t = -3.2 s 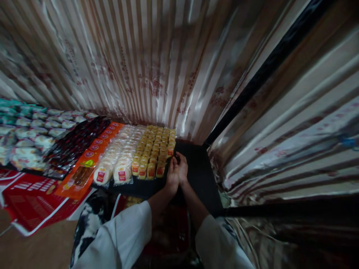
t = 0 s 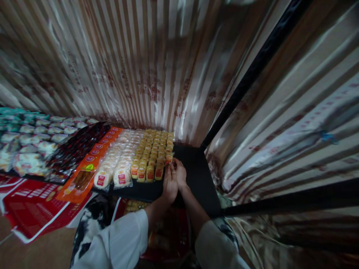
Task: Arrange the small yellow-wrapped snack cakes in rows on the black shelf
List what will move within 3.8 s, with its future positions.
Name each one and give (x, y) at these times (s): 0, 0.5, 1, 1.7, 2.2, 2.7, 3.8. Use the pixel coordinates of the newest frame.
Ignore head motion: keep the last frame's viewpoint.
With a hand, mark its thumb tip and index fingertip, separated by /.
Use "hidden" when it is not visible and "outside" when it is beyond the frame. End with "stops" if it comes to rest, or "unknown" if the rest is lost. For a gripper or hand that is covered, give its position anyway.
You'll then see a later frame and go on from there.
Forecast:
right hand: (171, 163)/(171, 159) (171, 163)/(172, 160) (172, 166)/(171, 162) (160, 202)/(155, 198) (158, 225)/(154, 217) unknown

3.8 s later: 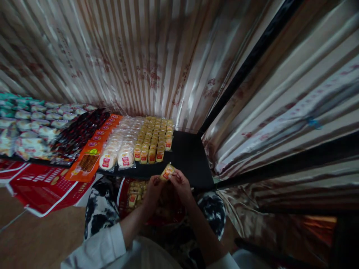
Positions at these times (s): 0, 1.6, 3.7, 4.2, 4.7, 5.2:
yellow-wrapped snack cake: (168, 173) (169, 148) stops
yellow-wrapped snack cake: hidden hidden (146, 194) (148, 199) (162, 180) (173, 159)
right hand: (169, 175)/(170, 170) (170, 151)/(169, 145) unknown

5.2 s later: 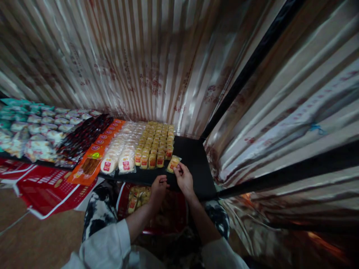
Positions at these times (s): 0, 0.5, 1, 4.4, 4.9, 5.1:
yellow-wrapped snack cake: (174, 164) (169, 157) (169, 157) (168, 162) stops
left hand: (166, 182)/(166, 176) (173, 171)/(171, 163) (170, 173)/(170, 164) (151, 206)/(150, 200) (158, 214)/(158, 210) (157, 210)/(155, 205)
right hand: (175, 168)/(176, 163) (172, 162)/(172, 156) (171, 163)/(172, 157) unknown

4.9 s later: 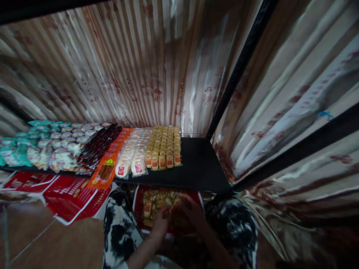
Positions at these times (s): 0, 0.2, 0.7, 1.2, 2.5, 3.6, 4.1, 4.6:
yellow-wrapped snack cake: (174, 205) (173, 205) (179, 184) (175, 184) (177, 164) (177, 162) stops
left hand: (174, 215)/(174, 211) (173, 209)/(170, 205) (178, 192)/(177, 191) (175, 190)/(173, 188) (172, 181)/(174, 173) (177, 176)/(179, 167) stops
right hand: (179, 202)/(178, 198) (176, 199)/(176, 191) (178, 191)/(177, 186) (181, 186)/(187, 173) (178, 165)/(180, 158) (181, 164)/(183, 157) (181, 155)/(179, 153) (183, 147)/(178, 148)

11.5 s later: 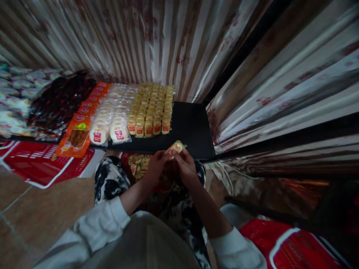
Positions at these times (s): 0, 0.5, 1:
yellow-wrapped snack cake: (175, 149) (179, 140) (179, 144)
left hand: (170, 154)/(170, 153) (174, 146)/(174, 144) (174, 152)/(174, 150)
right hand: (174, 151)/(173, 149) (177, 143)/(177, 142) (176, 148)/(177, 146)

